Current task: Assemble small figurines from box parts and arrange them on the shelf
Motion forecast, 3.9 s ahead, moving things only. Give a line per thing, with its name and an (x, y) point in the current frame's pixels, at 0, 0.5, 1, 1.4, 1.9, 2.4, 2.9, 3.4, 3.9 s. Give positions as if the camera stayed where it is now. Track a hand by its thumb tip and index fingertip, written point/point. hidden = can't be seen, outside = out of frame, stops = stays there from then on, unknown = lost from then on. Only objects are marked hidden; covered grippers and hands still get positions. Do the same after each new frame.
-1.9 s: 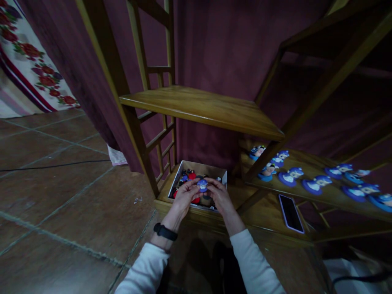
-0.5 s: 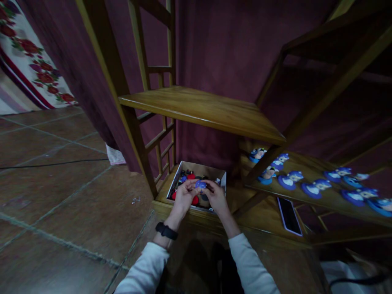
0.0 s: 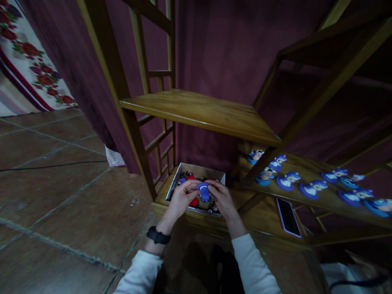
small purple and white figurine: (204, 191) (201, 190) (199, 191) (197, 188) (198, 186) (200, 188) (208, 237) (212, 286) (207, 289)
left hand: (202, 192)/(202, 185) (199, 187)/(202, 186) (198, 190)/(197, 191) (196, 192)/(195, 189) (200, 192)/(197, 187) (202, 192)/(200, 183) (210, 244)/(209, 223) outside/(211, 278) outside/(205, 273)
right hand: (209, 187)/(206, 182) (207, 188)/(204, 185) (203, 191)/(203, 188) (201, 192)/(200, 188) (202, 190)/(201, 187) (203, 191)/(202, 186) (214, 242)/(213, 231) outside/(212, 280) outside/(212, 271)

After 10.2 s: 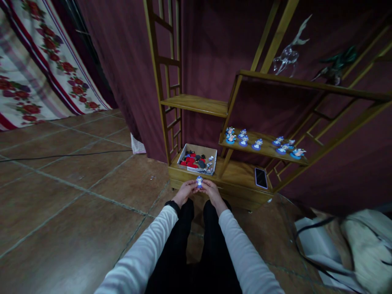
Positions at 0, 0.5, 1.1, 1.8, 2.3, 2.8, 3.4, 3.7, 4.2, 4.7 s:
small purple and white figurine: (200, 181) (200, 183) (200, 185) (200, 186) (200, 182) (200, 183) (207, 185) (211, 186) stops
left hand: (200, 184)/(200, 183) (199, 185)/(199, 181) (198, 182)/(198, 184) (199, 184)/(199, 186) (200, 186)/(200, 182) (202, 186)/(202, 184) (209, 189)/(208, 188) (215, 192)/(214, 189) (211, 191)/(212, 186) (206, 190)/(210, 182)
right hand: (202, 184)/(201, 182) (203, 185)/(203, 181) (204, 186)/(202, 181) (202, 186)/(202, 183) (201, 185)/(201, 182) (201, 185)/(201, 183) (207, 189)/(206, 188) (212, 190)/(211, 188) (211, 186)/(212, 184) (211, 188)/(212, 183)

